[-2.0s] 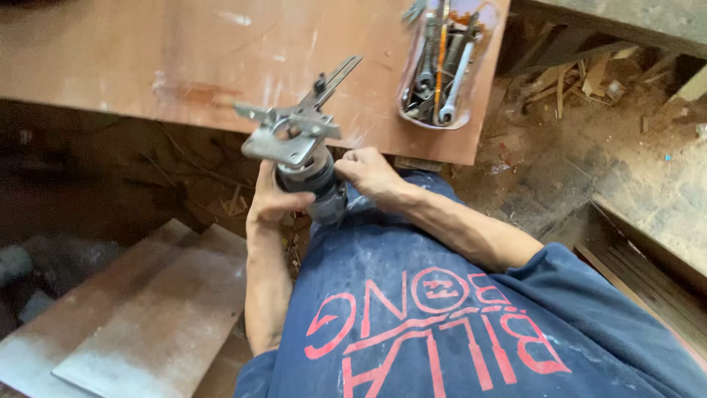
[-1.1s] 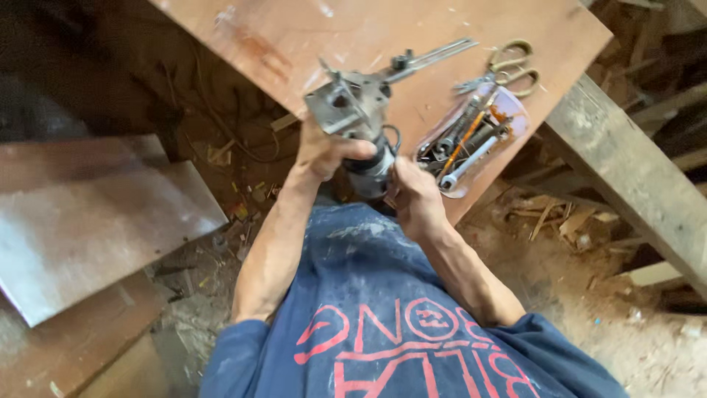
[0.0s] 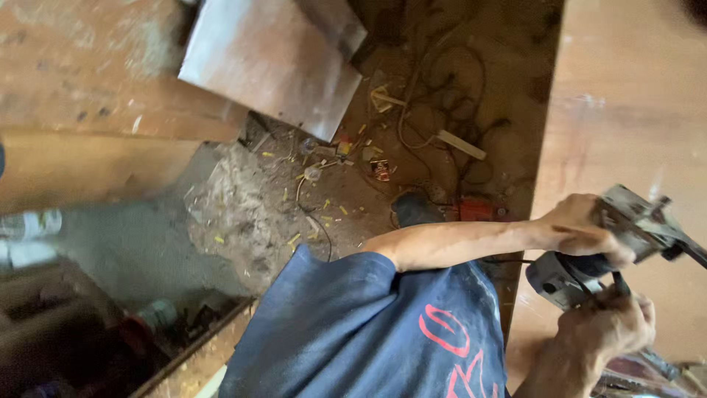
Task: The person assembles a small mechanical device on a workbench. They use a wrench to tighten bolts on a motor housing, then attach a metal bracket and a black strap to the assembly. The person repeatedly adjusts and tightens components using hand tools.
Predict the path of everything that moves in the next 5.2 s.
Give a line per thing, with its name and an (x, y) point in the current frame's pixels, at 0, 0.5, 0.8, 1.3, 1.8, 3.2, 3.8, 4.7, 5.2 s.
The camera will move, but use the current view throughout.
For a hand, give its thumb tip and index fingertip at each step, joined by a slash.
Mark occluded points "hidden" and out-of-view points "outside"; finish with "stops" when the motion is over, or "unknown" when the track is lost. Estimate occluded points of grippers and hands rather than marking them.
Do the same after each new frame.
gray trim router motor: (566, 279) (591, 215) (681, 285) (705, 295) (681, 253) (675, 227) (662, 213) stops
clear router base with metal guide bracket: (630, 227) (631, 153) outside outside outside outside stops
black rubber strap: (591, 266) (668, 277) outside outside outside outside stops
flat metal plate with holes: hidden hidden hidden hidden hidden hidden hidden outside (673, 378)
left hand: (620, 255)/(621, 247) (683, 211)/(685, 188) outside (653, 289)/outside (649, 258)/(684, 213) (605, 230)/(691, 221) (621, 348)/(657, 342) (671, 373)/(701, 375) (705, 370)/(704, 356)
right hand: (619, 294)/(620, 301) (624, 275)/(650, 274) (688, 283)/(677, 248) (655, 297)/(638, 290) (676, 295)/(673, 295) (688, 376)/(694, 383) (630, 349)/(643, 361) outside outside

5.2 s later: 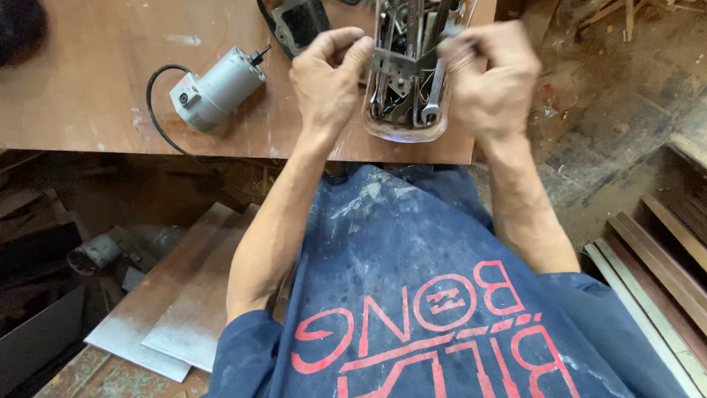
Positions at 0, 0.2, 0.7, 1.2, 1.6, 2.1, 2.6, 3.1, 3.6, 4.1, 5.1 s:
gray trim router motor: (219, 90) (219, 90) (219, 90) (219, 90) (219, 90) (219, 90) (219, 90) (241, 85) (258, 86) (250, 97) (248, 98)
lilac plastic tool tub: (415, 66) (415, 66) (407, 71) (420, 44) (429, 45) (438, 35) (407, 34) (464, 25) stops
large dark open-end wrench: (453, 53) (481, 50) (455, 97) (463, 77) (472, 66) (469, 50) (364, 66) (382, 36) (397, 12) hidden hidden
small silver wrench: hidden hidden hidden hidden hidden hidden (389, 120) (316, 62) (314, 55) hidden hidden
router bit: (265, 50) (265, 50) (265, 50) (265, 50) (265, 50) (265, 50) (265, 50) (288, 41) (294, 51) (300, 59) (293, 56)
dark collet nut: (256, 59) (256, 59) (256, 59) (256, 59) (256, 59) (256, 59) (256, 59) (280, 49) (300, 58) (291, 66) (285, 63)
left hand: (368, 41)/(362, 32) (384, 66)/(372, 38) (362, 112)/(351, 84) (383, 116)/(374, 90) (386, 112)/(377, 89) (391, 103)/(378, 84) (392, 104)/(388, 93) (301, 88)/(248, 37) (279, 89)/(272, 54) (314, 91)/(265, 49) (305, 85)/(269, 62)
right hand: (453, 34)/(457, 41) (514, 8)/outside (386, 94)/(390, 63) (395, 115)/(410, 104) (406, 103)/(407, 92) (406, 100)/(407, 83) (350, 73)/(357, 66) (325, 74)/(337, 77) (323, 50)/(336, 41) (330, 98)/(324, 80) (319, 69)/(338, 62)

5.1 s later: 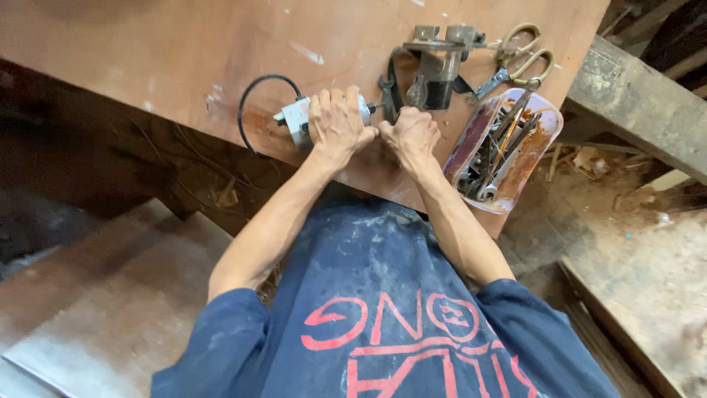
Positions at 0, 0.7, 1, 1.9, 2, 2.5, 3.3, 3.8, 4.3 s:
large dark open-end wrench: hidden (412, 113) (396, 125) (381, 130) (379, 131) (389, 142) (424, 151) (418, 139) (396, 122)
left hand: (372, 130)/(354, 97) (369, 133)/(347, 103) (360, 129)/(349, 103) (372, 132)/(352, 93) (372, 133)/(351, 101) (375, 135)/(352, 99) (381, 139)/(355, 97) stops
right hand: (386, 122)/(402, 124) (398, 116)/(401, 112) (394, 125)/(399, 121) (381, 139)/(386, 131) (378, 143)/(385, 130) (387, 150)/(396, 142) (385, 155)/(394, 150) (416, 145)/(425, 138) (390, 126)/(400, 128)

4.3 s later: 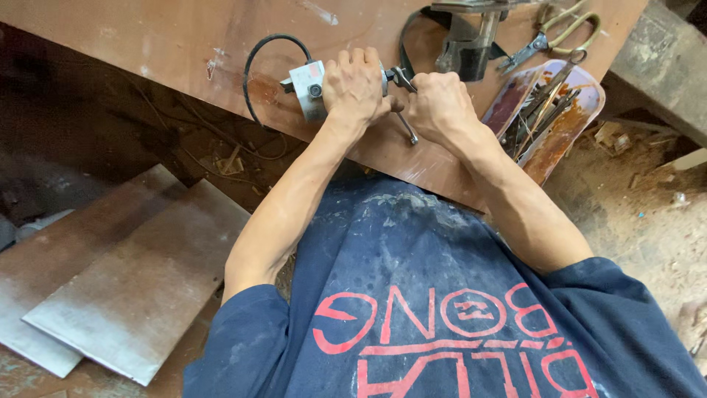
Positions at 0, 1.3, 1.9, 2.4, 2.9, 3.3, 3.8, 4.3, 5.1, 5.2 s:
large dark open-end wrench: (413, 88) hidden (399, 114) (406, 84) (420, 127) (402, 81) (402, 121) (402, 82) (407, 129) (408, 131)
left hand: (395, 103)/(368, 62) (376, 86)/(365, 59) (382, 108)/(364, 68) (391, 111)/(362, 61) (390, 114)/(362, 66) (389, 113)/(362, 65) (386, 110)/(362, 71) (392, 117)/(364, 68) (386, 113)/(374, 76) (380, 104)/(381, 75)
right hand: (406, 94)/(416, 96) (376, 122)/(385, 82) (394, 125)/(402, 112) (413, 86)/(421, 88) (418, 133)/(422, 127) (405, 79)/(413, 80) (404, 133)/(408, 128) (413, 68)/(414, 71) (402, 132)/(410, 117) (395, 111)/(400, 97)

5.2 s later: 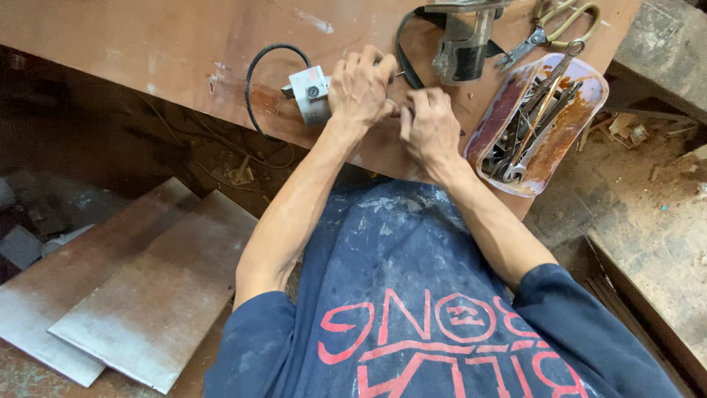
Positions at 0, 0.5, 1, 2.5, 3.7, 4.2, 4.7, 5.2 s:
large dark open-end wrench: (418, 128) (423, 137) (429, 146) stops
small silver wrench: (403, 119) (405, 127) (407, 134) (409, 124) hidden (401, 114) stops
dark collet nut: (390, 78) (388, 79) (386, 81) hidden (410, 75) stops
left hand: (389, 103)/(388, 73) (382, 104)/(387, 77) (373, 87)/(380, 48) (376, 86)/(371, 64) (422, 131)/(412, 91) (345, 76)/(345, 73) (390, 113)/(391, 105) (391, 109)/(392, 102)
right hand: (404, 109)/(409, 94) (398, 87)/(402, 60) (397, 93)/(387, 64) (399, 66)/(398, 64) (424, 119)/(429, 108) (416, 131)/(422, 127) (422, 106)/(422, 97) (418, 89)/(418, 72)

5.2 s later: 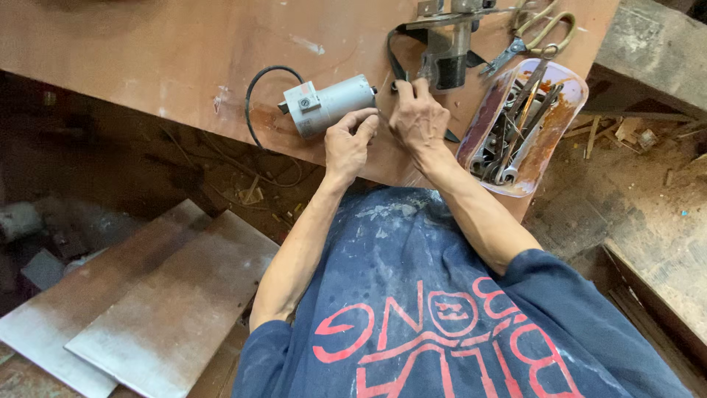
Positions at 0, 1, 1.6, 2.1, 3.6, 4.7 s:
small silver wrench: (386, 119) hidden (393, 134) hidden (391, 131) (390, 130)
dark collet nut: (394, 86) hidden hidden (390, 88) (376, 85) (375, 86)
left hand: (375, 118)/(376, 112) (375, 101)/(347, 64) (371, 114)/(346, 70) (376, 114)/(347, 69) stops
right hand: (402, 98)/(400, 82) (380, 87)/(380, 78) (377, 100)/(371, 89) (389, 103)/(395, 77) (376, 84)/(374, 77) (375, 88)/(371, 79)

